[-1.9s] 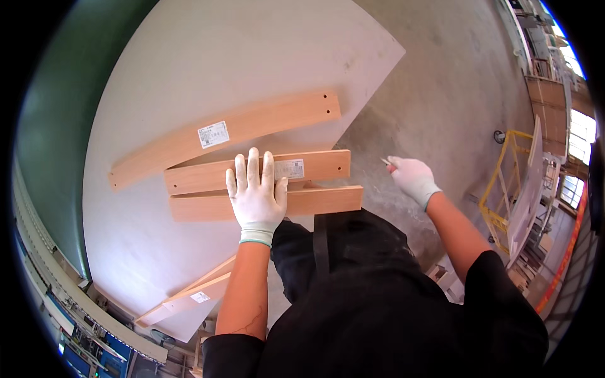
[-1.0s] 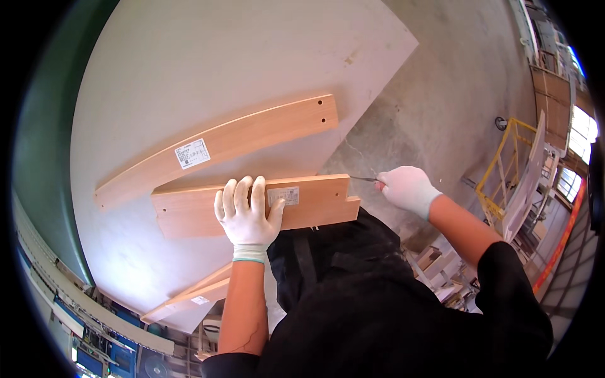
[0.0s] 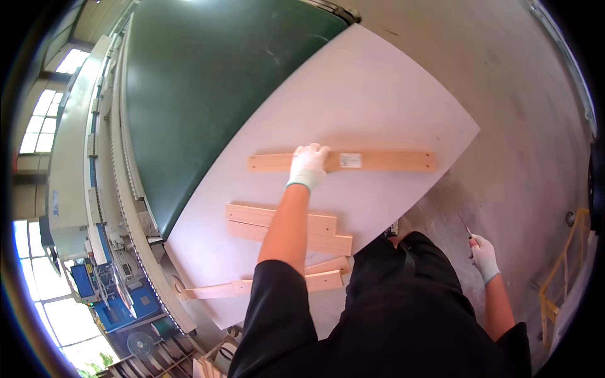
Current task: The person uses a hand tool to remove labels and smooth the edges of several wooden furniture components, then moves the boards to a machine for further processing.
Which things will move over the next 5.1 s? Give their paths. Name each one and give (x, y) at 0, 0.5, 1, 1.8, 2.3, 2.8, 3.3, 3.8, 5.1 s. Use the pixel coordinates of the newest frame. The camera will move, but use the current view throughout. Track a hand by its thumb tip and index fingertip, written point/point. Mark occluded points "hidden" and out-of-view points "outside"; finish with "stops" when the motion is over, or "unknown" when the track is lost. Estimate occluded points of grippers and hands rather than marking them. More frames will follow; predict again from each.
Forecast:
thin metal hand blade: (468, 231) (458, 192) (489, 176) (482, 188) (491, 189) (484, 187) (491, 180) (482, 190) (491, 179)
labelled wooden board with paired end holes: (340, 161) (320, 92) (370, 170) (392, 172) (392, 173) (392, 172) (392, 172) (392, 176) (387, 172)
left hand: (319, 165)/(327, 147) (358, 128)/(342, 123) (361, 167)/(364, 173) (420, 166)/(412, 162) (420, 167)/(413, 163) (420, 164)/(413, 161) (421, 166)/(414, 163) (418, 171)/(411, 166) (427, 161)/(418, 153)
right hand: (470, 238)/(468, 236) (464, 203)/(458, 199) (496, 187)/(492, 184) (489, 189)/(488, 184) (498, 189)/(499, 191) (491, 187)/(490, 180) (495, 180)/(493, 175) (489, 190)/(487, 183) (498, 180)/(498, 185)

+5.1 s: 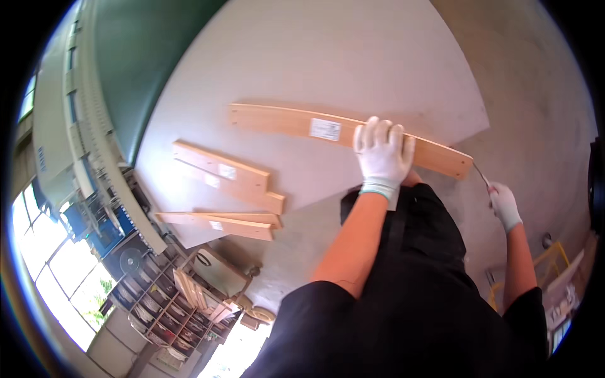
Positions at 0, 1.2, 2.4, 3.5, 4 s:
thin metal hand blade: (483, 178) (391, 234) (394, 219) (371, 230) (337, 221)
labelled wooden board with paired end holes: (352, 133) (337, 85) stops
short drilled wooden board with label: (227, 227) (227, 230) (193, 224) (204, 215) (201, 216)
long wooden board with label near one end: (233, 216) (224, 221) (235, 239) (194, 237) (194, 237)
left hand: (409, 137)/(399, 124) (232, 217)/(224, 202) (187, 206)/(189, 203) (216, 210)/(213, 208) (222, 192)/(224, 194)
right hand: (489, 185)/(487, 189) (391, 238)/(390, 235) (381, 222)/(377, 217) (369, 239)/(376, 224) (343, 229)/(354, 219)

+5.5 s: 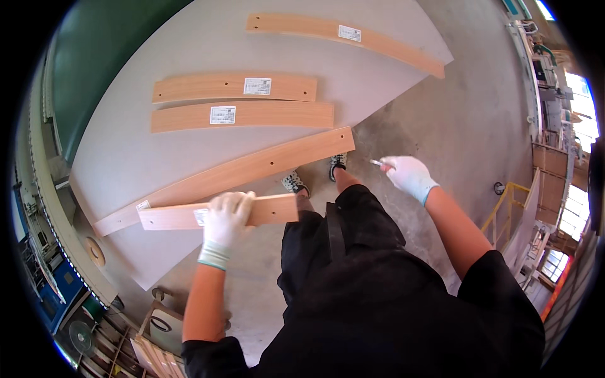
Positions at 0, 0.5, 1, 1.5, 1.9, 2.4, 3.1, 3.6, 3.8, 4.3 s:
thin metal hand blade: (378, 163) (364, 158) (343, 175) (344, 179) (354, 162) (391, 176) (316, 142) (207, 203) (185, 246) (146, 261)
short drilled wooden board with label: (217, 215) (236, 196) (236, 192) (240, 190) (241, 191) (217, 171) (183, 148) (183, 148) hidden hidden
left hand: (247, 220)/(250, 193) (281, 191)/(279, 165) (295, 178)/(287, 153) (291, 181)/(285, 156) (289, 180)/(284, 153) (275, 146)/(264, 114) (256, 244)/(233, 240) (276, 289)/(280, 287) (263, 294)/(268, 289) (207, 322)/(209, 316)
right hand: (383, 164)/(383, 161) (375, 160)/(377, 156) (355, 178)/(360, 172) (355, 183)/(355, 168) (360, 166)/(359, 160) (393, 177)/(390, 175) (324, 141)/(321, 144) (215, 208)/(218, 201) (191, 248)/(189, 243) (152, 262)/(153, 260)

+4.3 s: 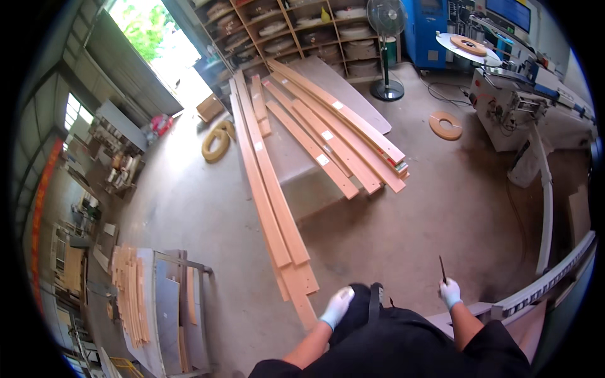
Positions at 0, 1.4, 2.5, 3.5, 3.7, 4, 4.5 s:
thin metal hand blade: (443, 272) (458, 130) (326, 59) (321, 77) (312, 67) (298, 80) (305, 80)
very long wooden slat with end label: (337, 107) (337, 107) (337, 107) (337, 107) (337, 107) (278, 130) (274, 135)
left hand: (351, 289)/(350, 287) (348, 162)/(336, 164) (361, 113)/(346, 115) (343, 116)/(326, 127) (343, 100)/(325, 108) (345, 107)/(326, 117) (342, 111)/(324, 119)
right hand: (439, 279)/(438, 282) (460, 136)/(459, 137) (325, 61)/(323, 61) (326, 82)/(324, 83) (312, 72)/(310, 72) (299, 82)/(296, 84) (309, 82)/(299, 82)

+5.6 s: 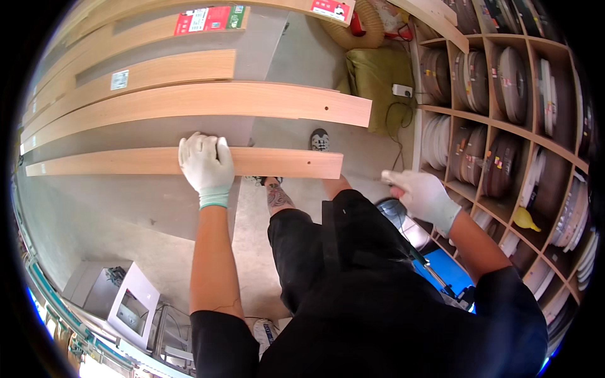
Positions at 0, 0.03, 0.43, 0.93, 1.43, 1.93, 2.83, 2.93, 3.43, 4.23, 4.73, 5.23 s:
thin metal hand blade: (378, 182) (371, 186) (356, 185) (375, 174) (354, 187) (349, 186) (345, 185) (344, 186) (343, 184) (381, 120) (385, 129) (386, 152)
very long wooden slat with end label: (175, 161) (175, 162) (178, 162) (179, 159) (180, 183) (179, 189) (173, 187) (174, 188) (176, 189) (163, 186) stops
very long wooden slat with end hole: (180, 99) (180, 99) (180, 99) (180, 99) (180, 99) (180, 99) (180, 99) (180, 99) (180, 99) (162, 143) (178, 164) (186, 172)
left hand: (221, 137)/(216, 138) (220, 139)/(215, 140) (223, 137)/(218, 142) (228, 135)/(224, 142) (223, 168)/(221, 168) (216, 171)/(216, 171) (209, 171)/(210, 172) (208, 172)/(208, 174) (205, 173)/(206, 174) (215, 145)/(212, 105) (240, 174)/(226, 135) (220, 167)/(212, 130)
right hand: (394, 186)/(386, 173) (396, 193)/(388, 181) (370, 196)/(369, 179) (382, 188)/(381, 175) (377, 194)/(375, 185) (372, 192)/(367, 185) (370, 191)/(366, 183) (371, 193)/(367, 185) (366, 188)/(361, 180) (368, 141)/(370, 119) (369, 142)/(370, 136) (410, 160)/(402, 147)

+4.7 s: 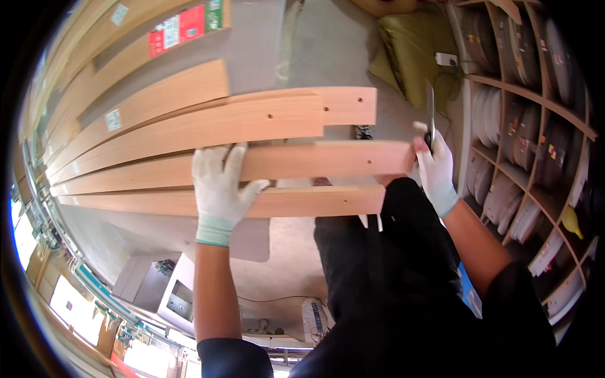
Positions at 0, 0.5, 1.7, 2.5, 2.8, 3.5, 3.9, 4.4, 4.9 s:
thin metal hand blade: (431, 118) (434, 152) (432, 151) (417, 157) (412, 156) (426, 183) (430, 184) stops
very long wooden slat with end hole: (208, 167) (222, 169) (218, 197) (217, 203) (214, 203) (227, 169) (234, 163) stops
left hand: (266, 187)/(243, 147) (245, 180)/(227, 144) (248, 189)/(216, 160) (243, 193)/(212, 163) (243, 195)/(210, 164) (245, 178)/(229, 142) (256, 177)/(236, 141) stops
right hand: (414, 136)/(415, 126) (461, 164)/(452, 145) (447, 150)/(444, 145) (447, 164)/(443, 152) (437, 155)/(436, 151) (445, 196)/(443, 172) (446, 196)/(444, 170) stops

